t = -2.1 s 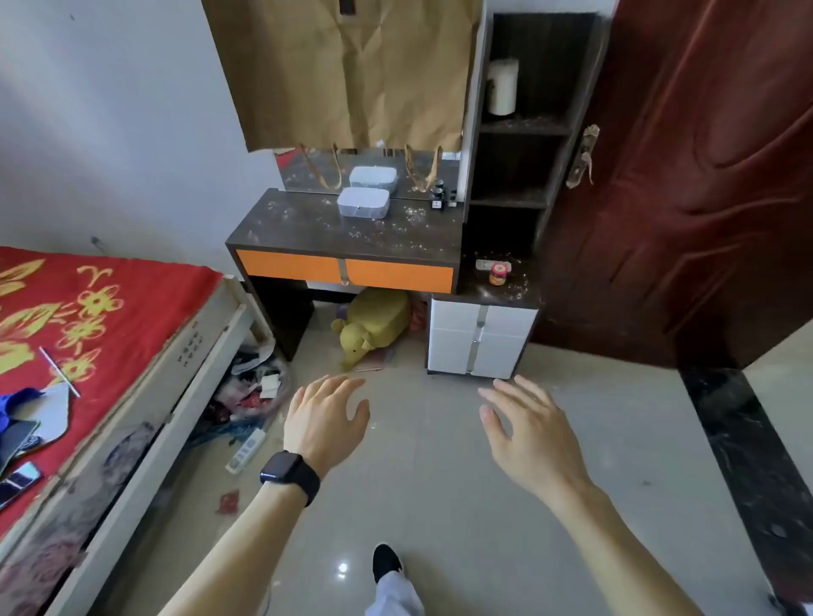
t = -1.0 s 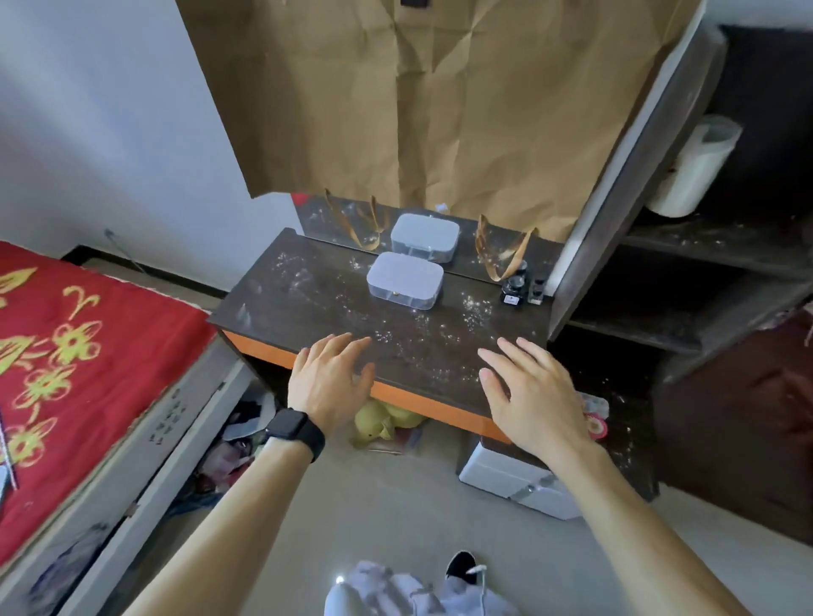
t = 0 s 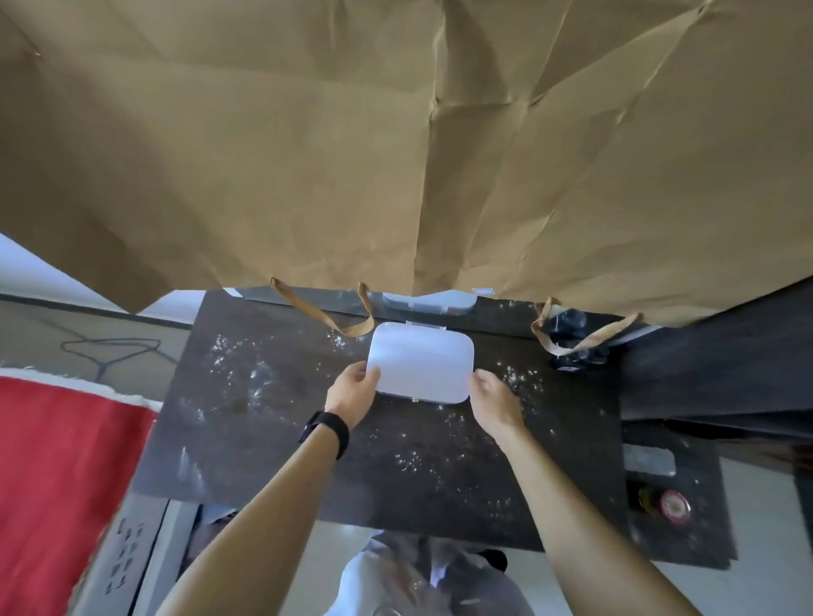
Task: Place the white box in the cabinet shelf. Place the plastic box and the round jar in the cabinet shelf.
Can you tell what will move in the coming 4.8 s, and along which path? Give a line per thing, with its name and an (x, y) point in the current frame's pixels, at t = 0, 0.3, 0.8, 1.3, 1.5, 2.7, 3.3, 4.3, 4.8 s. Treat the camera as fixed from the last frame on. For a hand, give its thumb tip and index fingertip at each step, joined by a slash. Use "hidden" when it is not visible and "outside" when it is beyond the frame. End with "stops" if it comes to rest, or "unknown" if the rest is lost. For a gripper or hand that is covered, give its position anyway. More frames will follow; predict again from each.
white box: (420, 362) (422, 364) (504, 397) (726, 506) (793, 493) (784, 398) (786, 412) stops
small clear plastic box: (649, 460) (649, 460) (649, 460) (649, 460) (649, 460) (649, 460) (649, 460) (711, 473) (759, 429)
round jar with pink lid: (668, 505) (668, 505) (668, 505) (668, 505) (668, 505) (668, 505) (668, 505) (743, 538) outside
left hand: (375, 369)/(369, 364) (382, 371)/(376, 370) (462, 412)/(448, 382) (672, 493)/(640, 451) outside/(763, 393) outside (707, 528)/(686, 489) (726, 513)/(685, 480) (800, 483)/(735, 448)
right hand: (472, 376)/(472, 374) (466, 378)/(459, 370) (544, 431)/(557, 413) (780, 558)/(774, 529) outside (743, 455)/(774, 405) (722, 559)/(724, 523) (734, 546)/(744, 521) outside

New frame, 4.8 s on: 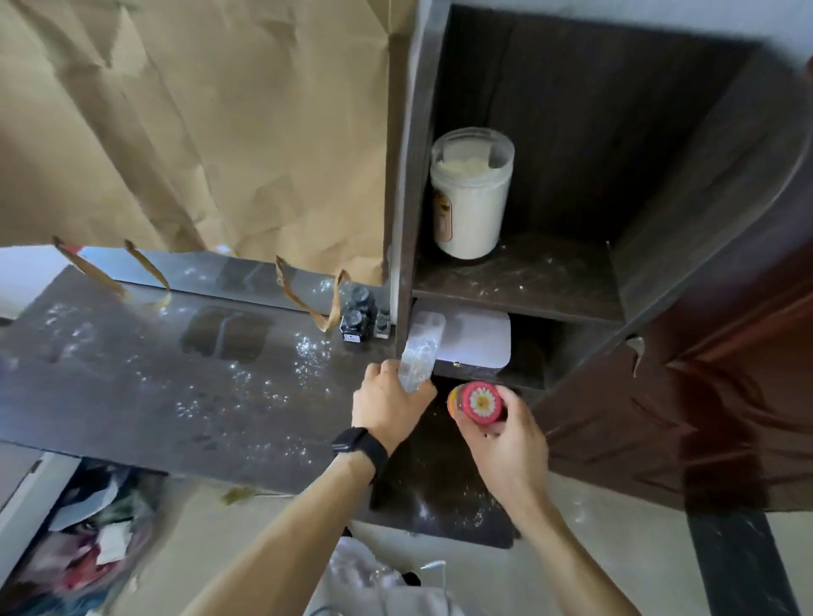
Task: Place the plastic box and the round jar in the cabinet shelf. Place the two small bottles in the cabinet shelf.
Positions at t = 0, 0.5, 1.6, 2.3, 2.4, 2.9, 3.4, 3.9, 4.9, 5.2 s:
small clear plastic box: (420, 349) (428, 338) (428, 334) hidden hidden hidden hidden hidden hidden hidden
round jar with pink lid: (476, 403) (475, 333) (464, 331) stops
small black bottle: (354, 325) (354, 325) (354, 325) (353, 326) (355, 325) (357, 323) (283, 363) (216, 383) (540, 374) (539, 367)
small clear bottle with black cap: (382, 326) (382, 326) (382, 326) (382, 326) (382, 326) (382, 326) (382, 326) (372, 335) (596, 514) (607, 516)
left hand: (429, 383)/(404, 366) (441, 359)/(428, 365) (435, 339)/(431, 358) (361, 337)/(335, 334) (365, 333)/(338, 330) (363, 336)/(348, 324) (297, 370)/(280, 361) (233, 390)/(216, 379) (547, 387)/(527, 355) (543, 379)/(524, 343)
right hand: (456, 412)/(490, 393) (460, 345)/(486, 321) (453, 360)/(479, 331) (347, 443)/(362, 408) (347, 442)/(361, 405) (344, 434)/(358, 400) (350, 348)/(372, 335) (362, 336)/(385, 338) (581, 512)/(589, 503) (594, 517)/(601, 506)

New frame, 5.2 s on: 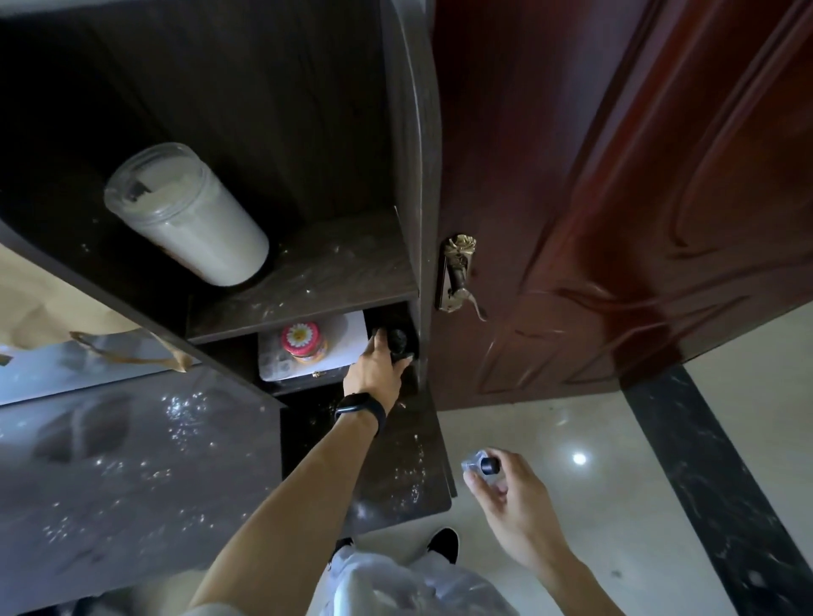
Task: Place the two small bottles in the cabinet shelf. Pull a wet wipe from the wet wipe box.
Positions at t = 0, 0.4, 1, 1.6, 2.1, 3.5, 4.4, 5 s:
small black bottle: (399, 343) (398, 343) (393, 311) (388, 317) (388, 317) hidden hidden hidden
small clear bottle with black cap: (483, 466) (474, 468) (504, 482) (383, 373) (379, 351) (382, 331) (388, 397) hidden
left hand: (403, 355)/(378, 325) (417, 404)/(403, 356) (402, 375)/(397, 318) (331, 399)/(320, 337) (295, 367)/(257, 305) (305, 355)/(262, 301) outside outside
right hand: (470, 473)/(479, 457) (462, 471)/(471, 454) (488, 488)/(499, 474) (379, 378)/(387, 358) (386, 379)/(395, 341) (404, 394)/(390, 338) outside unknown

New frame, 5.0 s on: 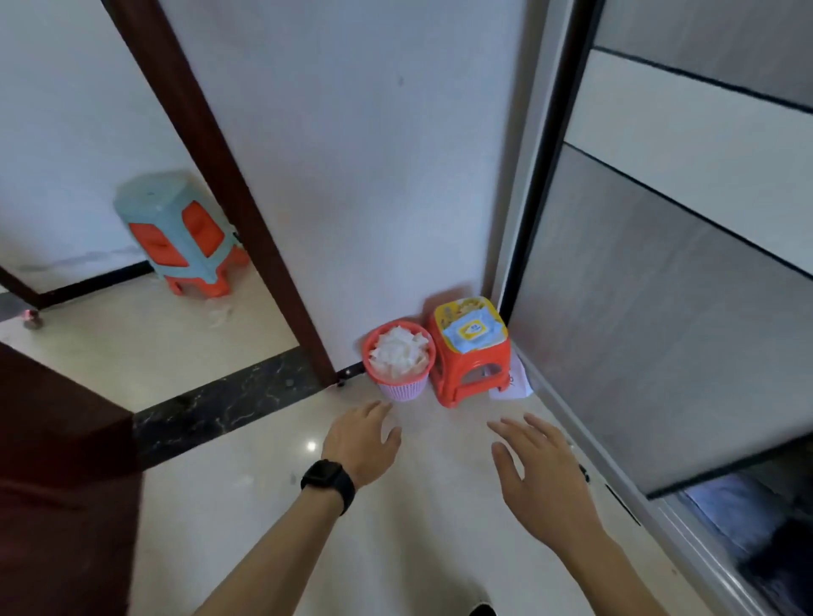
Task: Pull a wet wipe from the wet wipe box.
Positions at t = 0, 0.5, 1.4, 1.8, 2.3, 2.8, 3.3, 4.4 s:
white wet wipe: hidden hidden hidden hidden hidden (467, 329) (469, 332) (484, 305)
left hand: (397, 424)/(388, 398) (467, 342)/(464, 336) (474, 340)/(467, 331) (462, 308)/(459, 309) (466, 334)/(457, 320) (458, 325)/(463, 322) (463, 337)/(463, 334) (470, 333)/(464, 330)
right hand: (500, 447)/(492, 427) (519, 350)/(513, 346) (494, 351)/(485, 345) (494, 353)/(487, 344) (471, 323)/(475, 320) (473, 335)/(467, 333) (474, 330)/(473, 330) (495, 297)/(497, 300)

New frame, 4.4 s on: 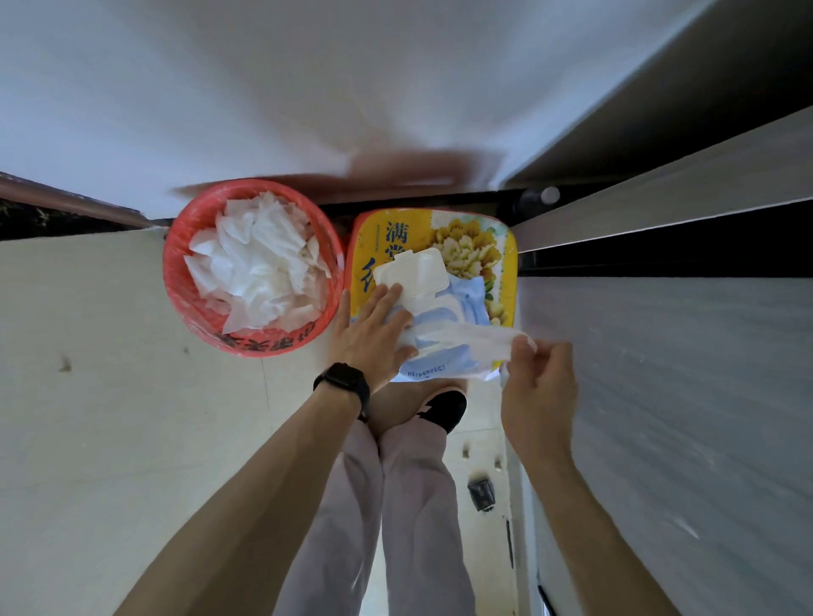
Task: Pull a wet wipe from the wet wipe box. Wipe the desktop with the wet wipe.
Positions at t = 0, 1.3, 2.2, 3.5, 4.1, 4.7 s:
blue wet wipe pack: (438, 328) (435, 332) (450, 345) hidden hidden hidden
white wet wipe: (476, 340) (523, 433) (565, 472) hidden hidden hidden
left hand: (415, 346)/(410, 320) (423, 285)/(408, 245) (483, 419)/(511, 372) unknown
right hand: (522, 336)/(522, 352) (571, 424)/(562, 435) (617, 475)/(613, 493) unknown

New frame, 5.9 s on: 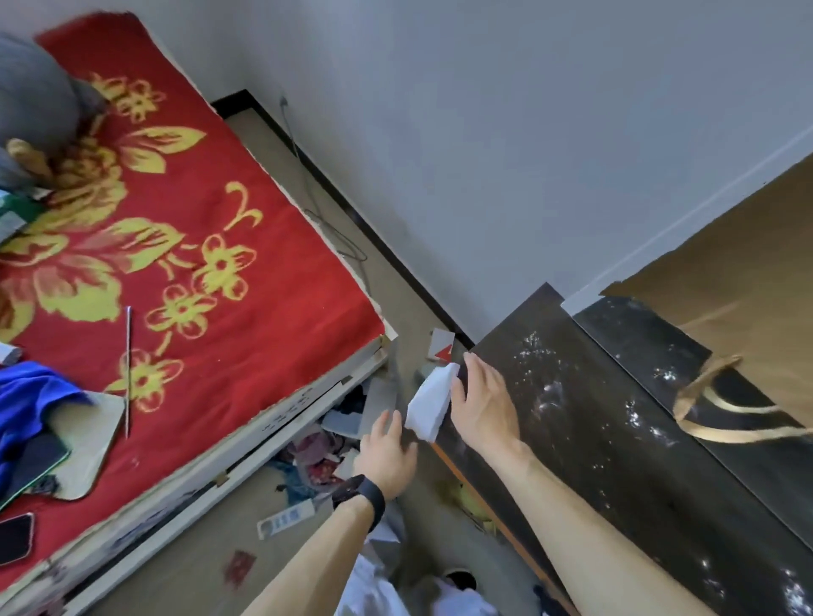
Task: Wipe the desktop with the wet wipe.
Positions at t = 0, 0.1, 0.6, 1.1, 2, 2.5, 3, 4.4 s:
white wet wipe: (432, 401) (429, 397) (516, 452) (522, 380) (525, 375) (641, 428) (651, 411) (618, 453)
left hand: (413, 439)/(398, 410) (403, 435)/(395, 401) (429, 446)/(428, 409) (426, 443)/(437, 395) (473, 400)/(470, 360) stops
right hand: (458, 377)/(468, 356) (439, 395)/(453, 366) (497, 479)/(519, 444) (500, 402)/(522, 376) (500, 391)/(522, 366) (607, 417)/(645, 423) (625, 406)/(656, 404) (575, 438)/(615, 451)

